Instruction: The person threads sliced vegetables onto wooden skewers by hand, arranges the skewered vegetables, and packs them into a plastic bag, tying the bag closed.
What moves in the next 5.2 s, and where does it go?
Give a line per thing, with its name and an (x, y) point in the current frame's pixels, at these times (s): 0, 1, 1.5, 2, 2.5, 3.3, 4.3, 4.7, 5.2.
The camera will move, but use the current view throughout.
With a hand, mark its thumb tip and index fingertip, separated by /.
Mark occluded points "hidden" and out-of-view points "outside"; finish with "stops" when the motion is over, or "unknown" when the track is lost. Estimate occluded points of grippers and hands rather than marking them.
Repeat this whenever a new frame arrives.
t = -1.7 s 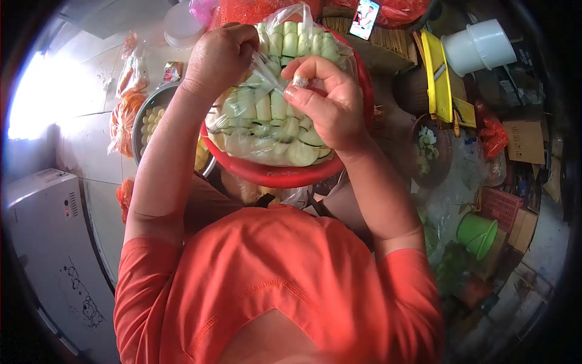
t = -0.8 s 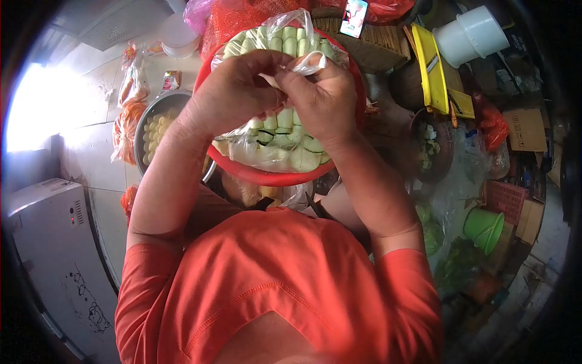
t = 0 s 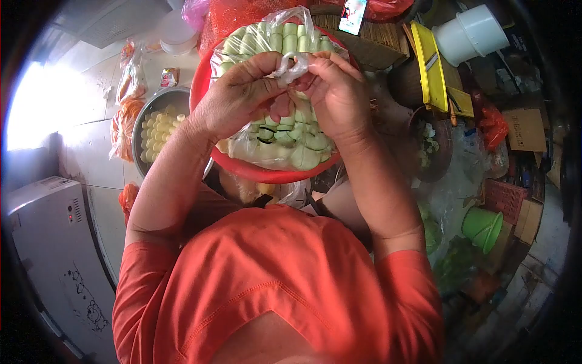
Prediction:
clear plastic bag of skewered eggplant slices: (277, 100) (270, 99) (270, 101) (272, 101) (279, 101) (279, 97) (256, 104) (245, 106) (233, 115)
left hand: (287, 78)/(298, 77) (278, 73)/(282, 76) (287, 81)/(286, 88) (278, 73)/(277, 73) (280, 99)/(286, 78) (279, 77)/(284, 66) (239, 93)/(242, 82) (190, 71)/(194, 65) (145, 81)/(148, 78)
right hand: (313, 57)/(304, 61) (295, 110)/(291, 81) (301, 94)/(280, 60) (301, 91)/(297, 67) (302, 84)/(296, 56) (290, 72)/(282, 65) (288, 77)/(287, 62) (265, 98)/(254, 70) (261, 92)/(254, 83)

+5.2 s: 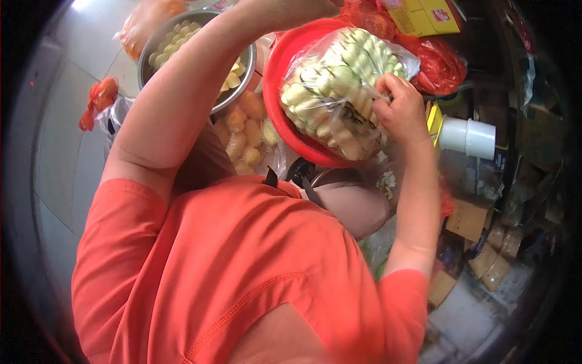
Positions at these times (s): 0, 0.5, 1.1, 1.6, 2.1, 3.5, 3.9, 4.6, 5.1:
clear plastic bag of skewered eggplant slices: (344, 91) (365, 97) (451, 110) (429, 126) hidden (355, 84) (355, 86) (357, 77) (354, 87)
left hand: (332, 9)/(330, 8) outside/(288, 1) (374, 37)/(395, 42) (372, 6)/(394, 21) unknown
right hand: (384, 98)/(382, 89) (453, 90)/(456, 90) unknown

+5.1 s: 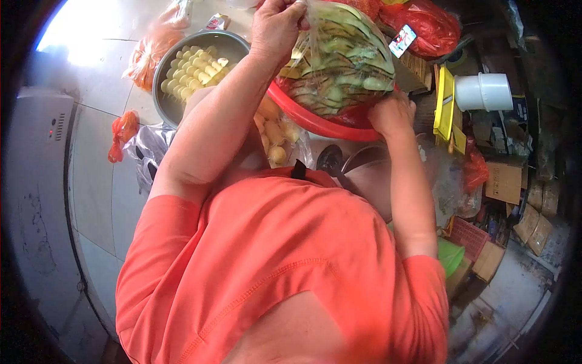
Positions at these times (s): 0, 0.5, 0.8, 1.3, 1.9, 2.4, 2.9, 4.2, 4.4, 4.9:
clear plastic bag of skewered eggplant slices: (340, 59) (354, 63) (350, 50) (337, 52) (338, 48) (357, 52) (353, 47) (322, 49) (363, 48) (362, 47)
red plastic basin: (331, 77) (327, 78) (331, 71) (328, 64) stops
left hand: (302, 3)/(303, 6) (364, 70)/(363, 70) (352, 86)/(353, 83) (346, 100)/(348, 94) (360, 108)/(363, 102) (362, 117)/(366, 112) (370, 121)/(372, 111) (390, 127)/(387, 112) stops
right hand: (377, 112)/(379, 100) (366, 124)/(368, 111) (376, 116)/(376, 105) (372, 10)/(380, 6) outside outside (443, 7)/(442, 5) unknown

